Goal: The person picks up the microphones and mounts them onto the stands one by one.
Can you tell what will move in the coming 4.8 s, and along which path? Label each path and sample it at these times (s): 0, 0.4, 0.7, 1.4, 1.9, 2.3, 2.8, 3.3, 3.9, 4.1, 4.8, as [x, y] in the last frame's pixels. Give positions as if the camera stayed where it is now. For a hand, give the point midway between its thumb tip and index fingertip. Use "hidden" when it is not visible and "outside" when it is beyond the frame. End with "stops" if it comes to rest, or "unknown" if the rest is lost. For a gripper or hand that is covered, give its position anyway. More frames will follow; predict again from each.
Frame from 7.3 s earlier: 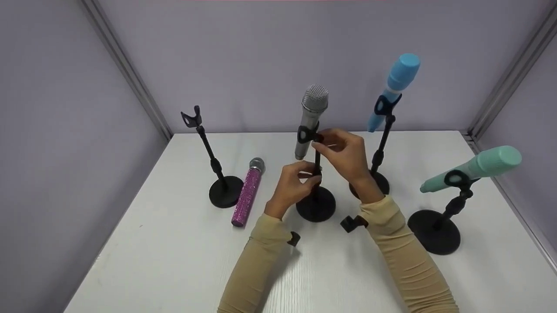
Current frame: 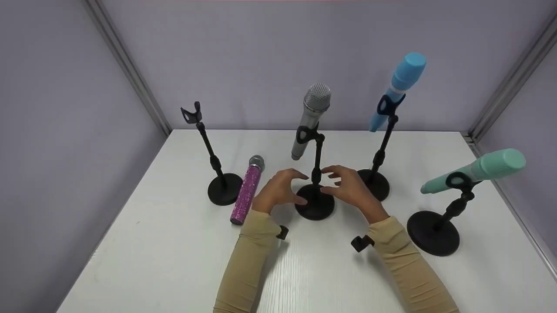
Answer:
black microphone stand: [316, 177] [316, 177] [316, 178] [316, 177] [316, 177] [316, 177] [316, 177] [316, 177] [319, 169] [319, 166] [321, 157]
silver microphone: [311, 118] [311, 118] [310, 118] [310, 119] [310, 119] [311, 118] [310, 118] [310, 118] [313, 111] [313, 109] [316, 102]
left hand: [305, 190] [307, 195] [309, 198] [308, 203] [308, 203] [308, 204] [308, 203] [307, 202] [310, 195] [311, 192] [313, 183]
right hand: [321, 179] [320, 185] [319, 190] [320, 201] [319, 202] [319, 203] [318, 204] [319, 201] [321, 193] [322, 190] [324, 180]

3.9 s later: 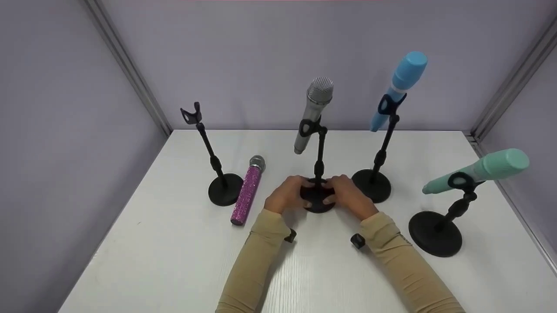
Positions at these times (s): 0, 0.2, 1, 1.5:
black microphone stand: [319, 170] [320, 166] [322, 157] hidden
left hand: [311, 195] [312, 192] [314, 183] unknown
right hand: [322, 193] [323, 190] [325, 180] unknown

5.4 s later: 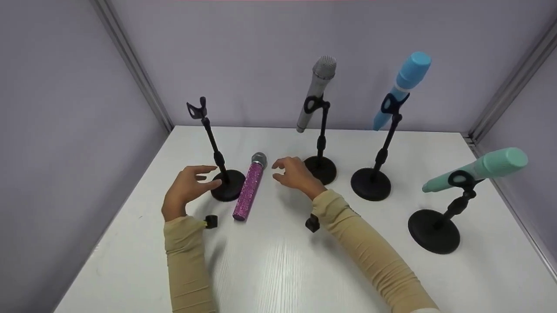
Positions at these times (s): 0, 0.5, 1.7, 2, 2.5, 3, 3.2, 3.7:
pink glitter microphone: [250, 186] [250, 186] [262, 187] [265, 189] [273, 191] [277, 192] [277, 189] hidden
right hand: [271, 172] [254, 175] [261, 174] [263, 181] [270, 176] stops

